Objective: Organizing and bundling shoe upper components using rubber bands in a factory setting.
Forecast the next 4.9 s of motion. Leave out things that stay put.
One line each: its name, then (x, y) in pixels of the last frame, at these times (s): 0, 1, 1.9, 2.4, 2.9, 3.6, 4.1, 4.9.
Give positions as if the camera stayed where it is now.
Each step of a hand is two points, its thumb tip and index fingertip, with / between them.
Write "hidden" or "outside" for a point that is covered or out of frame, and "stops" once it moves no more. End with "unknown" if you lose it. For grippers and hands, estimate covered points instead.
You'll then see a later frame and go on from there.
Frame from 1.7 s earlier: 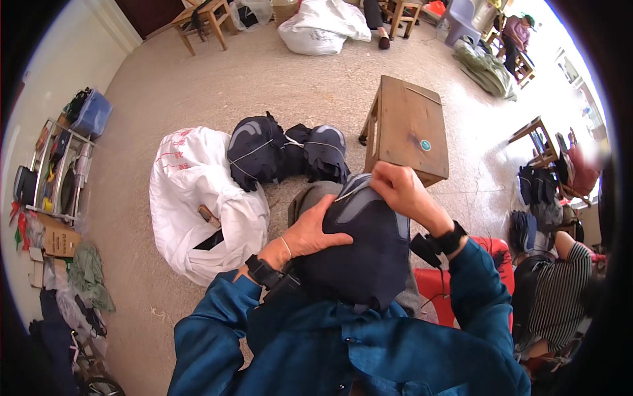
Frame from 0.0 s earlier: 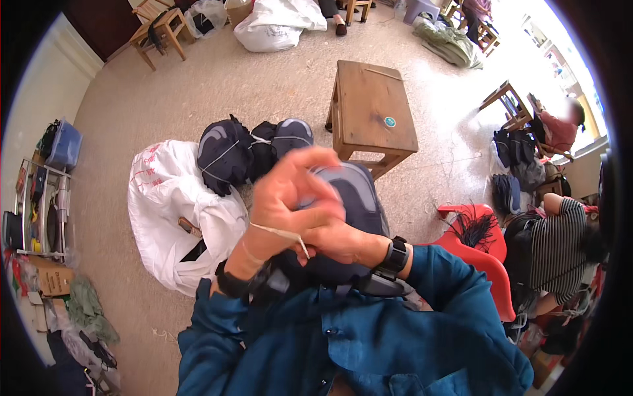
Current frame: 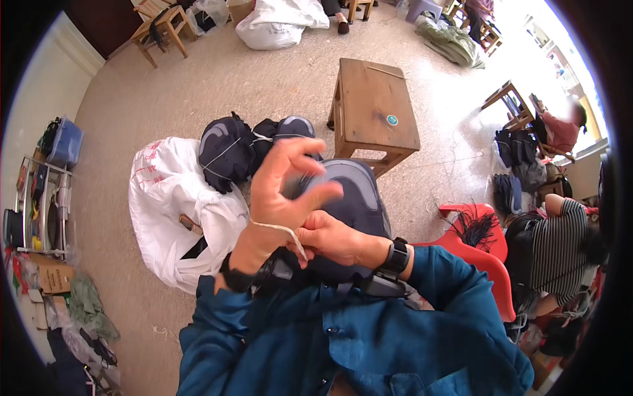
stack of navy shoe uppers: (346, 213) (335, 221) (340, 224) (339, 227) (333, 230) (291, 234) (257, 232) (270, 228)
wooden stool: (376, 109) (376, 109) (376, 109) (376, 109) (376, 109) (376, 109) (376, 109) (369, 166)
left hand: (333, 189)/(314, 142) (300, 221)/(288, 202) (316, 230)/(291, 196) (311, 237)/(294, 197) (304, 240)/(293, 200) (257, 246)/(265, 217) (224, 245)/(228, 229) (235, 237)/(242, 222)
right hand: (286, 235)/(284, 242) (379, 214)/(380, 207) (369, 224)/(370, 211) (364, 221)/(360, 202) (359, 231)/(347, 208) (358, 204)/(349, 185) (386, 139)/(381, 149) (375, 206)/(360, 211)

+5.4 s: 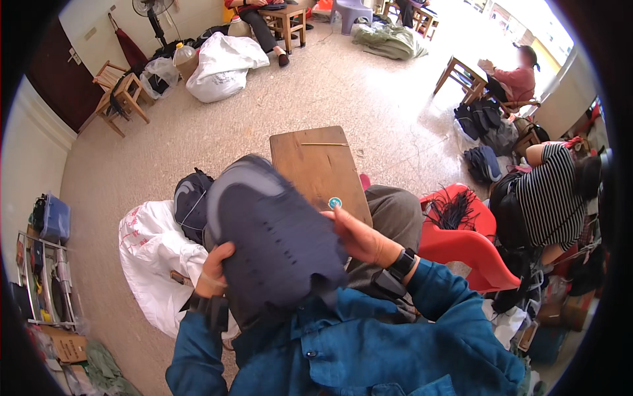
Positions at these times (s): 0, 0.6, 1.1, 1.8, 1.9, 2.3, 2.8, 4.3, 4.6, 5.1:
stack of navy shoe uppers: (272, 238) (318, 208) (178, 240) (213, 367) (210, 362) (215, 319) (224, 350) (199, 330) (195, 289) (202, 290)
left hand: (226, 245)/(243, 233) (286, 204)/(294, 198) (166, 247)/(171, 231) (211, 368)/(214, 369) (211, 363)/(211, 366) (218, 312)/(214, 323) (230, 355)/(226, 361) (207, 335)/(200, 341) (205, 287)/(198, 297) (216, 280)/(202, 293)
right hand: (333, 209)/(311, 222) (355, 207)/(344, 204) (350, 200)/(347, 190) (313, 199)/(302, 183) (315, 199)/(305, 183) unknown

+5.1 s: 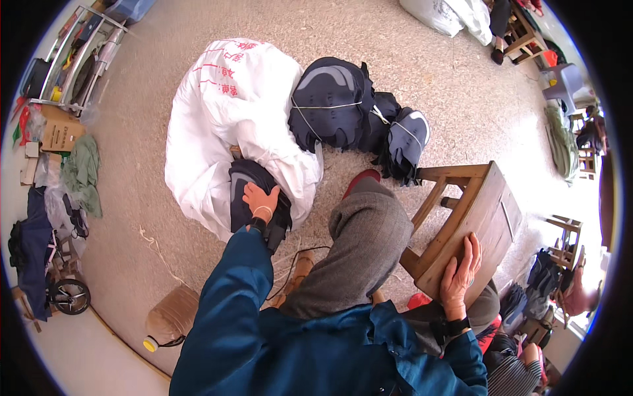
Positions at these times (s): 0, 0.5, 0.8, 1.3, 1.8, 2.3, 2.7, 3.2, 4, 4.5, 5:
stack of navy shoe uppers: (260, 198) (266, 200) (266, 197) (264, 202) (268, 211) stops
single navy shoe upper: hidden hidden hidden hidden (252, 200) (375, 268) (448, 299) (441, 307) (448, 263) (446, 259) (438, 248)
left hand: (276, 186)/(248, 183) (267, 199)/(256, 200) (278, 200)/(269, 200) (281, 209)/(261, 201) (237, 202)/(239, 197) (318, 241)/(370, 225) (449, 255)/(449, 258) (413, 293)/(416, 284) (425, 254)/(422, 250) (412, 255)/(407, 247) (405, 249)/(394, 243)
right hand: (456, 260)/(470, 237) (458, 259)/(470, 236) (458, 256)/(470, 235) (458, 255)/(470, 235) (455, 249)/(468, 230) (463, 292)/(483, 250) (478, 307)/(478, 295) (478, 304)/(476, 296) (451, 284)/(467, 273) (457, 280)/(477, 270) unknown

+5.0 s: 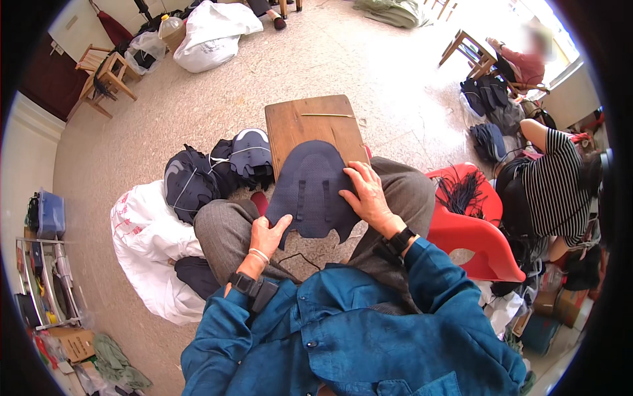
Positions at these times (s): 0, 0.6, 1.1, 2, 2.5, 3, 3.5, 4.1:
wooden stool: (315, 137) (319, 146) (317, 137) (320, 151) stops
single navy shoe upper: (313, 192) (321, 185) (319, 178) (316, 184) stops
left hand: (287, 218)/(281, 222) (323, 219)/(311, 180) (335, 204)/(318, 167) (276, 277)/(276, 268) (299, 274)/(301, 262) (339, 285)/(342, 273) (336, 288)/(335, 274) (238, 245)/(238, 237)

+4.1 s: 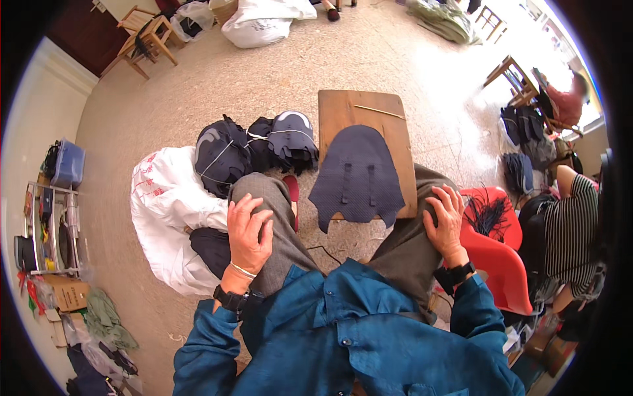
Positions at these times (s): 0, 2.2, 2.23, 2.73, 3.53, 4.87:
banded bundle of navy shoe uppers: (293, 140) (289, 139) (288, 139) (237, 120) (269, 223) (272, 222)
left hand: (269, 223)/(272, 215) (280, 143)/(278, 142) (279, 142)/(276, 141) (208, 130)/(210, 121) (214, 248)/(220, 214) (235, 253)/(230, 210)
right hand: (428, 213)/(430, 200) (382, 180)/(374, 157) (382, 179)/(375, 157) (375, 164)/(369, 142) (321, 233)/(314, 218) (299, 319)/(289, 311)

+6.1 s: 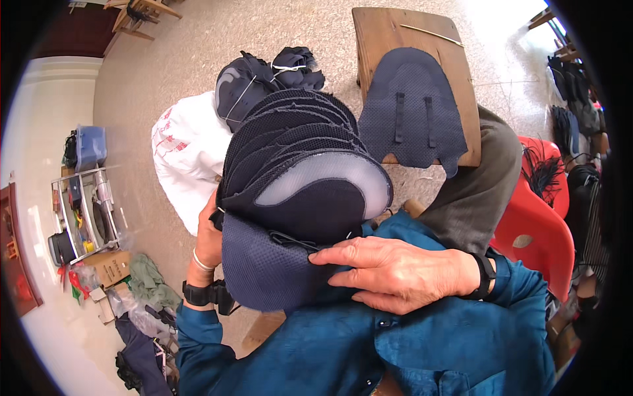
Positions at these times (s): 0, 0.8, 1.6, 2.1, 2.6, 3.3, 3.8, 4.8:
banded bundle of navy shoe uppers: (297, 193) (290, 184) (285, 185) (287, 193) (291, 189) (293, 192) (296, 191) (275, 198)
left hand: (252, 225)/(235, 181) (235, 216)/(234, 188) (222, 219)/(225, 198) (242, 222)/(239, 193) (242, 221)/(237, 190) (249, 219)/(241, 182) (258, 205)/(255, 167) (236, 185)/(257, 158)
right hand: (362, 296)/(341, 280) (342, 298)/(322, 275) (337, 297)/(323, 277) (321, 287)/(291, 257) (320, 291)/(292, 270) (328, 275)/(296, 249) (350, 203)/(352, 148) (326, 228)/(293, 173)

